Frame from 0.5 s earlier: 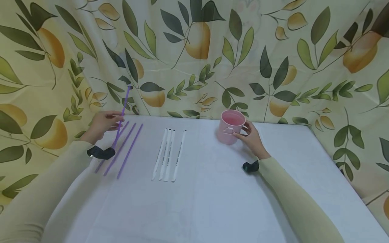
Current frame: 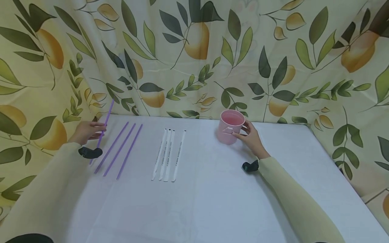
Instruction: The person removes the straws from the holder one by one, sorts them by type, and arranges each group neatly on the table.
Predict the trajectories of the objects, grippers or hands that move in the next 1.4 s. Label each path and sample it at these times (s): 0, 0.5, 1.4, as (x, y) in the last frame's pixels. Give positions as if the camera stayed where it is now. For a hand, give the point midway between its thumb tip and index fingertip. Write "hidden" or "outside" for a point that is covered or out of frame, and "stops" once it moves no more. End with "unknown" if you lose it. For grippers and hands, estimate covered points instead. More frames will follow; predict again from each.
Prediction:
purple straw: (102, 133) (103, 139) (105, 143)
left hand: (116, 127) (115, 133) (115, 139)

